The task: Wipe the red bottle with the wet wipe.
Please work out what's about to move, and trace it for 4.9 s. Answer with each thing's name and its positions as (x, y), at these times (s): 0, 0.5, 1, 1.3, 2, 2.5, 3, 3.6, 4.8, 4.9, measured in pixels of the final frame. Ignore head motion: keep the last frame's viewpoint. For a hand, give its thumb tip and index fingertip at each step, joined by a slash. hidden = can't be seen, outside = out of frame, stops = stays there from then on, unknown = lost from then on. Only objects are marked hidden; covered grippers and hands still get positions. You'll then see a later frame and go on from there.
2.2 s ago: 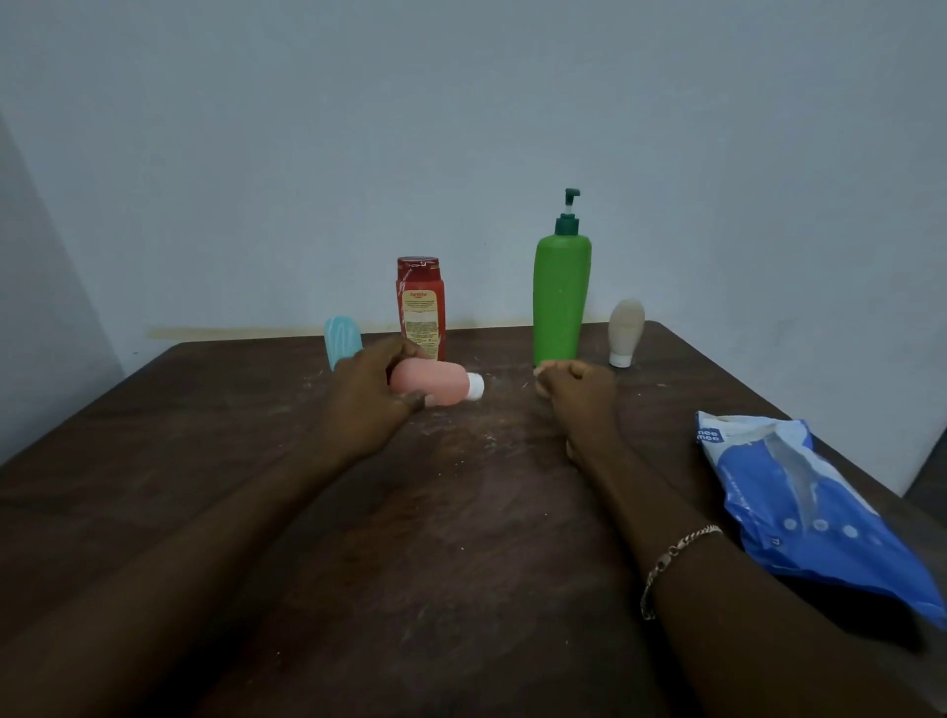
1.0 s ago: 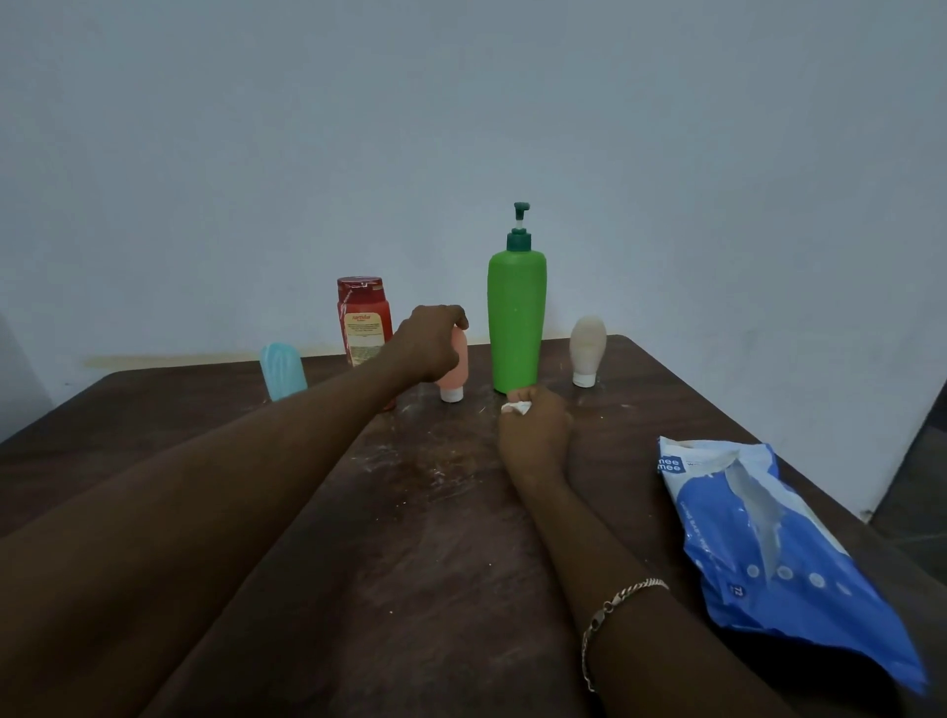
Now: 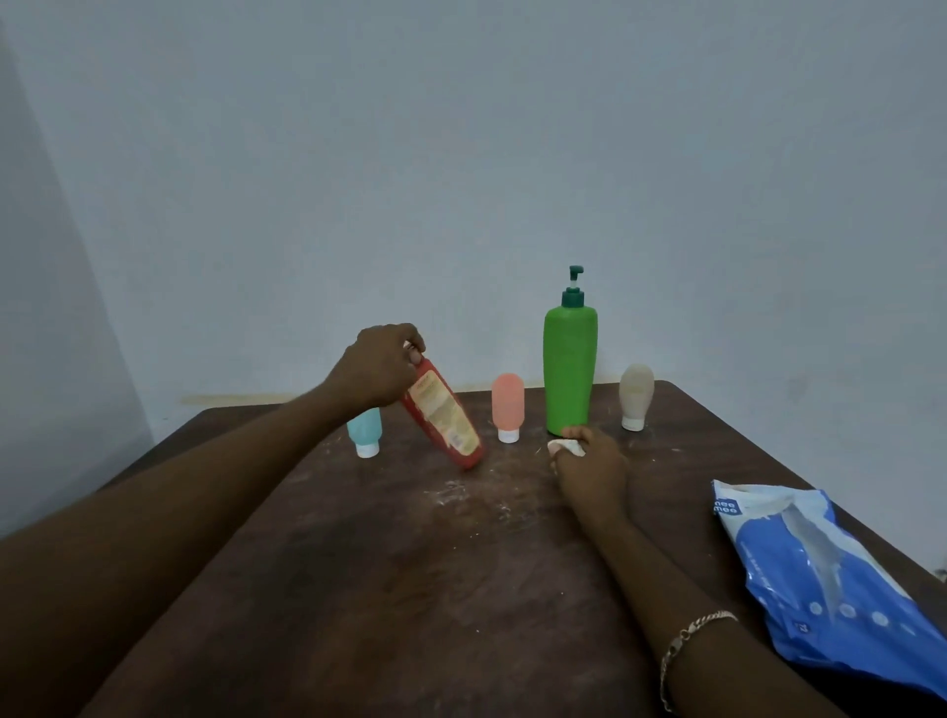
red bottle with cream label: (438, 407) (449, 475) (443, 491) (434, 496) (433, 491) (432, 497) (399, 502) (442, 495) stops
white wet wipe: (567, 447) (556, 448) (523, 462) (490, 479) (410, 504) (420, 509) (428, 502) (523, 471) (463, 496) (490, 480)
left hand: (413, 354)/(420, 350) (396, 442)/(394, 451) (412, 519)/(404, 484) (416, 518)/(403, 484) (411, 521)/(405, 503) (409, 519)/(400, 513) (409, 509)/(393, 516) (415, 529)/(402, 488) (411, 537)/(400, 481) (412, 536)/(401, 480)
right hand: (555, 447)/(558, 436) (538, 446)/(540, 438) (517, 458)/(516, 447) (479, 473)/(481, 457) (409, 499)/(397, 484) (417, 506)/(408, 494) (424, 500)/(422, 487) (520, 469)/(519, 468) (460, 490)/(458, 480) (485, 475)/(484, 468)

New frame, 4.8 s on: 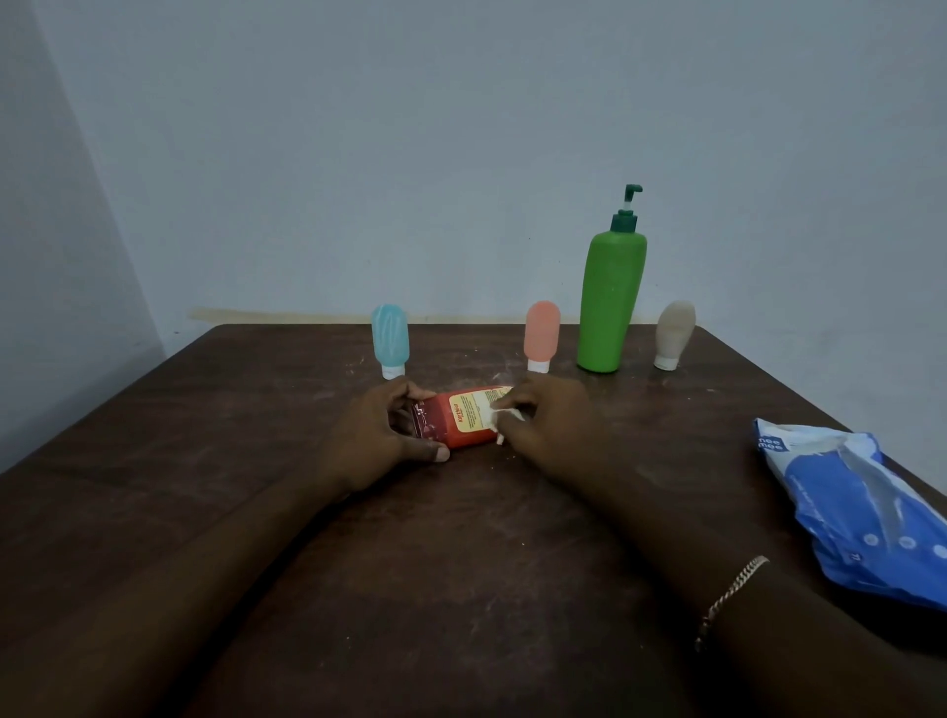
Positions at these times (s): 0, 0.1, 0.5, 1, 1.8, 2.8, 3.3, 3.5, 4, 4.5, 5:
white wet wipe: (503, 416) (531, 402) (505, 408) (457, 414) (452, 402) (551, 376) (564, 378) (547, 380) (565, 381) (516, 399) (489, 409)
left hand: (448, 452)/(435, 398) (450, 451)/(437, 397) (452, 451)/(442, 397) (453, 446)/(439, 396) (457, 440)/(451, 406) (467, 432)/(450, 395) (462, 433)/(450, 398) (463, 432)/(449, 397) (459, 424)/(450, 396) (455, 418)/(445, 397) (454, 407)/(443, 401)
right hand: (501, 409)/(497, 400) (526, 396)/(523, 390) (495, 402)/(491, 400) (454, 408)/(446, 391) (451, 393)/(454, 397) (550, 368)/(549, 367) (563, 371)/(560, 370) (544, 371)/(543, 372) (565, 377)/(561, 373) (510, 393)/(508, 387) (484, 408)/(484, 400)

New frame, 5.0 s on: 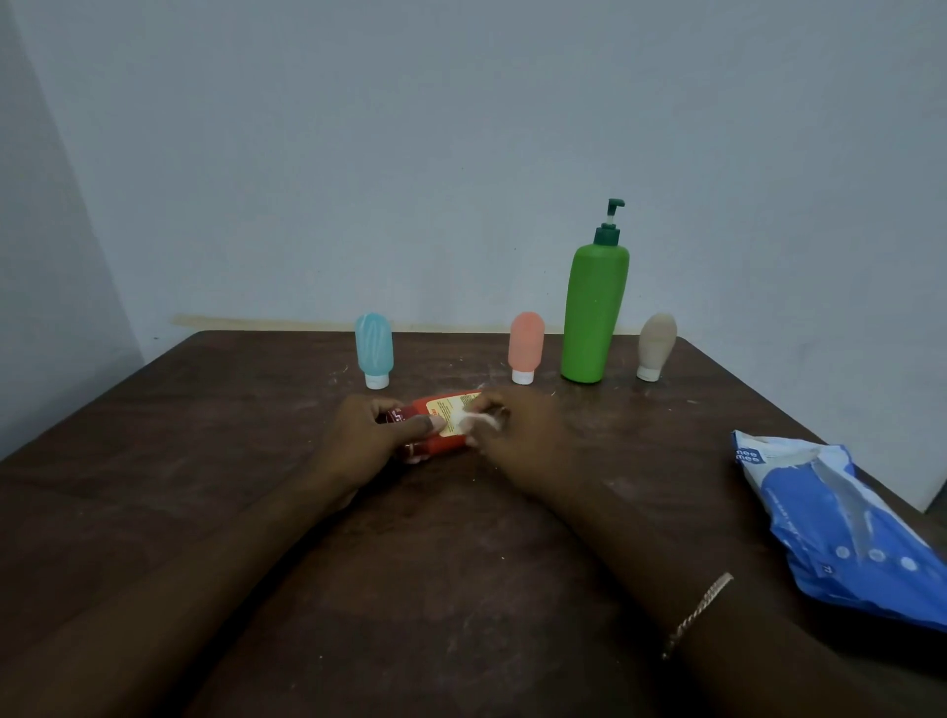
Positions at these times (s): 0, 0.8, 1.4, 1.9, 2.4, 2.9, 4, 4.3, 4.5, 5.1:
red bottle with cream label: (457, 417) (452, 424) (459, 417) (461, 423) (465, 419) (461, 427) (476, 426) stops
white wet wipe: (475, 422) (480, 421) (456, 433) (439, 428) (469, 440) (478, 418) (530, 414) (540, 410) (542, 401) (537, 393)
left hand: (440, 420)/(429, 413) (447, 450)/(433, 407) (449, 466)/(435, 402) (442, 463)/(436, 404) (451, 461)/(438, 394) (450, 463)/(436, 394) (453, 463)/(439, 392) (452, 461)/(441, 392) stops
right hand: (469, 421)/(470, 413) (476, 416)/(473, 405) (456, 427)/(448, 417) (438, 422)/(427, 406) (464, 435)/(461, 425) (478, 416)/(473, 402) (527, 407)/(528, 410) (540, 403)/(540, 399) (542, 398)/(541, 395) (537, 390)/(536, 384)

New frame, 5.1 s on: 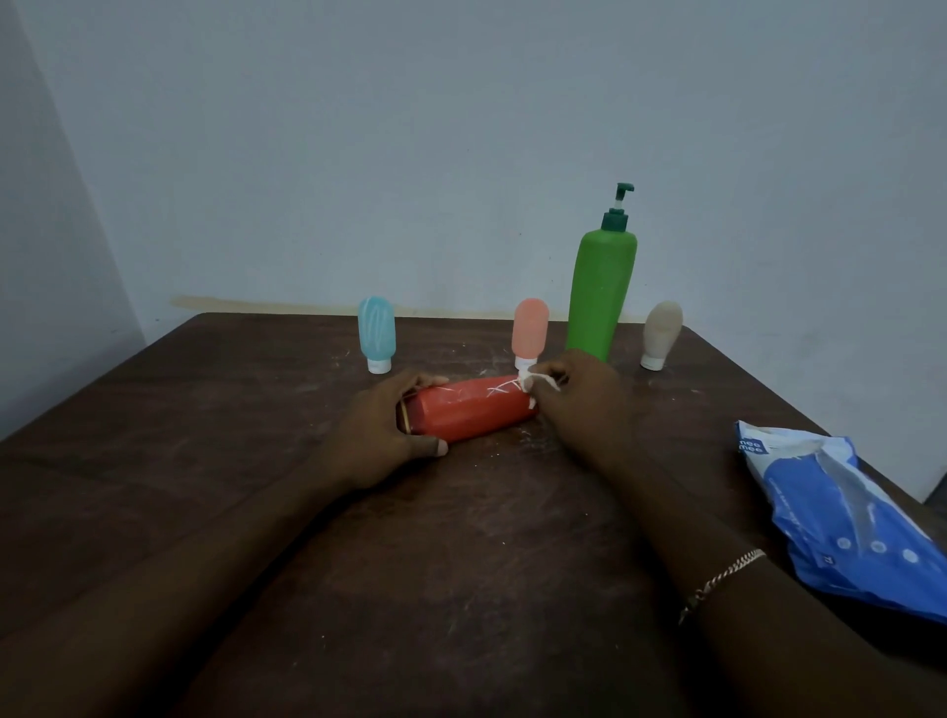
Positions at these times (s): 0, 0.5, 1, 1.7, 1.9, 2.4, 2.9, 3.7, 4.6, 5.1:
red bottle with cream label: (473, 407) (472, 408) (469, 407) (463, 408) (465, 406) (461, 403) (479, 406) (435, 421) (462, 404) (437, 379)
white wet wipe: (536, 379) (544, 380) (503, 390) (484, 399) (493, 378) (441, 402) (415, 403) (452, 400) (530, 384) (515, 384)
left hand: (450, 445)/(444, 373) (452, 437)/(445, 375) (449, 438)/(440, 378) (449, 438)/(439, 380) (451, 440)/(440, 383) (444, 440)/(439, 400) (431, 442)/(431, 408) (427, 440)/(421, 411) (444, 431)/(422, 395) (416, 386)/(397, 351)
right hand: (536, 376)/(535, 370) (546, 373)/(545, 367) (503, 385)/(503, 376) (482, 396)/(483, 385) (496, 371)/(488, 357) (444, 400)/(435, 384) (423, 399)/(413, 391) (459, 394)/(457, 400) (534, 386)/(528, 373) (515, 388)/(510, 382)

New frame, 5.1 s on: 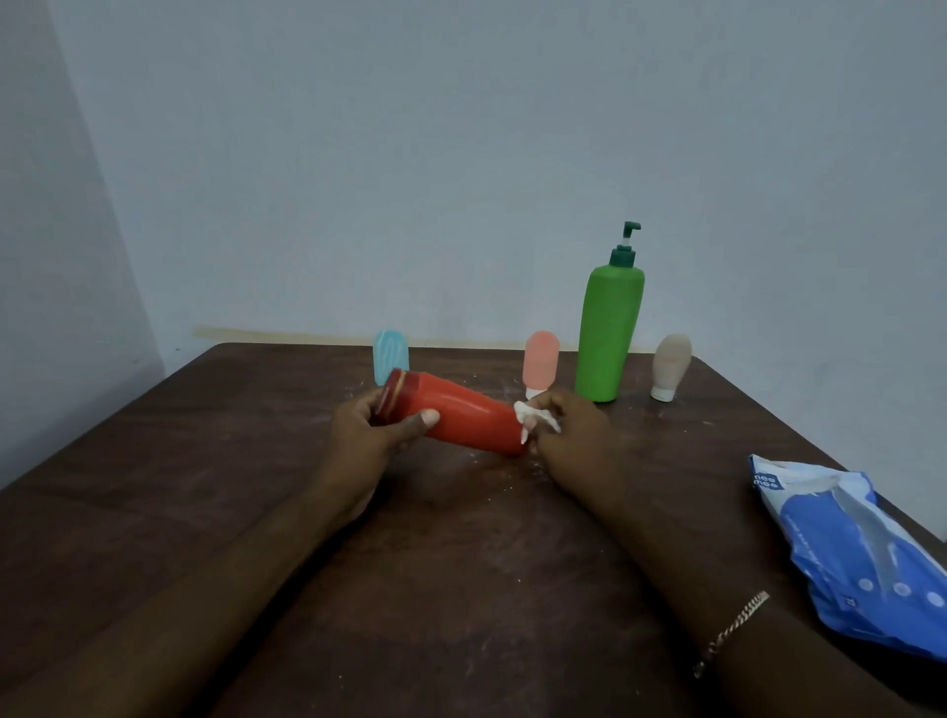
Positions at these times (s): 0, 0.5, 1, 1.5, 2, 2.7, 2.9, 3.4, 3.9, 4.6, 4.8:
red bottle with cream label: (457, 412) (376, 408) (435, 428) (458, 461) (455, 454) (426, 446) (429, 449) (422, 448) (442, 453) (400, 413) (404, 418)
white wet wipe: (533, 416) (432, 462) (479, 411) (481, 416) (479, 426) (488, 442) (495, 420) (488, 449) (498, 420) (487, 403) (466, 419)
left hand: (437, 418)/(418, 384) (425, 384)/(355, 363) (465, 454)/(438, 396) (473, 492)/(463, 420) (473, 470)/(465, 417) (440, 473)/(424, 407) (455, 476)/(450, 408) (450, 476)/(446, 408) (459, 492)/(461, 422) (419, 437)/(418, 393) (417, 444)/(428, 403)
right hand: (532, 420)/(527, 415) (425, 459)/(420, 454) (496, 418)/(484, 396) (488, 418)/(481, 407) (481, 423)/(481, 424) (475, 441)/(476, 432) (487, 416)/(491, 419) (470, 448)/(468, 437) (499, 424)/(488, 420) (491, 404)/(487, 390) (465, 420)/(461, 405)

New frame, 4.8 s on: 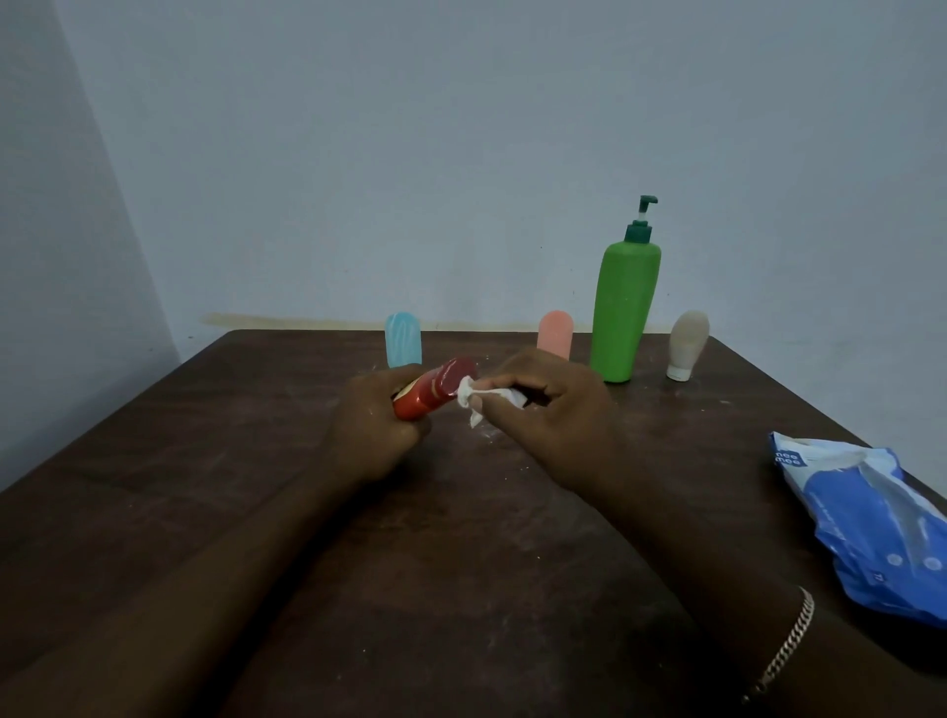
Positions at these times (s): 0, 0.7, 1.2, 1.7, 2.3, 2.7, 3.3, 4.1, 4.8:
red bottle with cream label: (417, 398) (415, 397) (422, 410) (423, 408) (429, 400) (384, 372) (393, 378) (393, 376) (400, 379)
white wet wipe: (481, 397) (491, 391) (479, 387) (471, 395) (505, 376) (499, 383) (484, 408) (481, 413) (475, 387)
left hand: (431, 425)/(441, 383) (430, 425)/(441, 399) (436, 435)/(451, 393) (434, 431)/(451, 391) (438, 425)/(448, 393) (400, 330)/(403, 341) (350, 326)/(406, 367) (348, 329)/(410, 366) (364, 332)/(421, 365)
right hand: (480, 398)/(476, 383) (492, 384)/(487, 375) (478, 388)/(474, 371) (467, 396)/(463, 377) (500, 370)/(493, 372) (499, 376)/(491, 365) (484, 403)/(480, 393) (483, 406)/(472, 395) (486, 390)/(479, 379)

